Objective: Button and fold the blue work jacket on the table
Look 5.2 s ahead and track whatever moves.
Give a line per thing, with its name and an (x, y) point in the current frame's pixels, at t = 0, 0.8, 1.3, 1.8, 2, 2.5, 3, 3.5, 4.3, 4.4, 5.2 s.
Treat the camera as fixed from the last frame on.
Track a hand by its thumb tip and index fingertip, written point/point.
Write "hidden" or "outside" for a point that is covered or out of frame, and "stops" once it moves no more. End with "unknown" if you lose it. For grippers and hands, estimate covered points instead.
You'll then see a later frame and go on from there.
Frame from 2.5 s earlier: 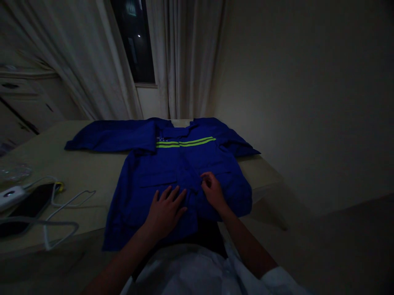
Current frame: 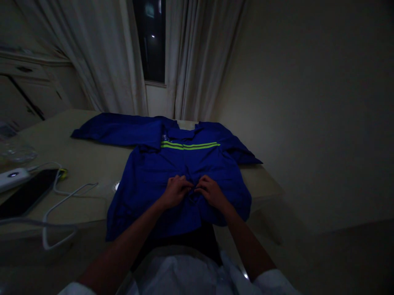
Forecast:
left hand: (189, 187)/(193, 189) (189, 188)/(194, 190) (180, 194)/(192, 195) (192, 168)/(191, 168) (192, 168)/(193, 166) (193, 167)/(192, 167) (193, 170)/(193, 167) (191, 168)/(192, 167) (186, 165)/(191, 168) stops
right hand: (194, 188)/(195, 190) (197, 187)/(199, 190) (186, 178)/(188, 174) (195, 167)/(196, 168) (195, 167)/(196, 168) (196, 166)/(198, 167) (195, 166)/(198, 167) (194, 165)/(195, 167) (192, 168)/(191, 168) (192, 168)/(191, 169) (193, 166)/(197, 169)

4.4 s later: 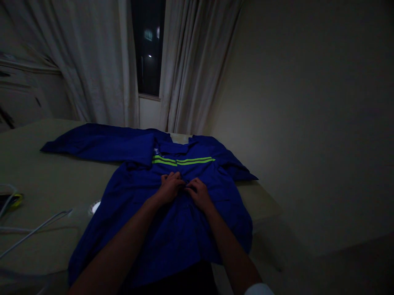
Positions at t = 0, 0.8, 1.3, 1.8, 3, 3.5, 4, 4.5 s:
left hand: (179, 184)/(185, 188) (178, 184)/(185, 186) (174, 183)/(176, 176) (171, 178)/(169, 180) (177, 176)/(181, 175) (175, 176)/(180, 175) stops
right hand: (185, 188)/(185, 189) (187, 186)/(191, 188) (177, 179)/(178, 177) (175, 181)/(178, 177) (184, 176)/(184, 175) (179, 179)/(182, 178) stops

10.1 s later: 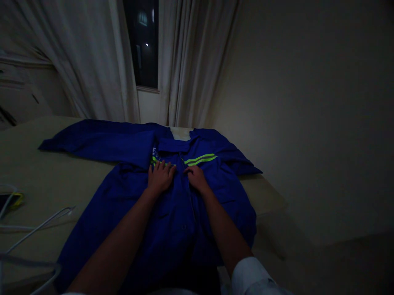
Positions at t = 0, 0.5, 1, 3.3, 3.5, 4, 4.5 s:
left hand: (174, 168)/(171, 163) (175, 182)/(172, 172) (180, 168)/(174, 160) (195, 157)/(202, 151) (177, 165)/(182, 162) (179, 173)/(182, 171) (179, 171)/(182, 171)
right hand: (190, 173)/(183, 173) (179, 158)/(182, 146) (187, 123)/(186, 122) (186, 167)/(184, 165) (187, 167)/(185, 166) (184, 177)/(186, 174) (185, 170)/(183, 169)

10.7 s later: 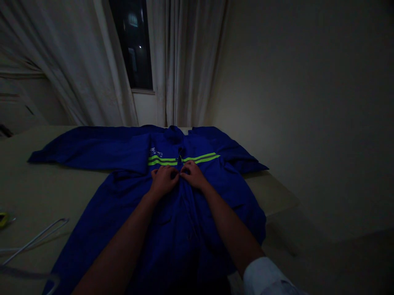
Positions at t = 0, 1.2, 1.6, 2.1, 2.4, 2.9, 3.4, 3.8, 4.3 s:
left hand: (178, 174)/(178, 175) (181, 173)/(180, 170) (180, 175)/(180, 173) (181, 175)/(179, 176) (180, 174)/(179, 176) (180, 173)/(180, 174) (179, 181)/(180, 178) (180, 201)/(185, 201) (181, 201)/(184, 198)
right hand: (181, 174)/(180, 173) (181, 169)/(181, 170) (181, 172)/(181, 173) (180, 172)/(180, 173) (182, 171)/(182, 174) (180, 172)/(185, 172) (191, 195)/(188, 196) (192, 194)/(190, 195) (190, 196)/(189, 197)

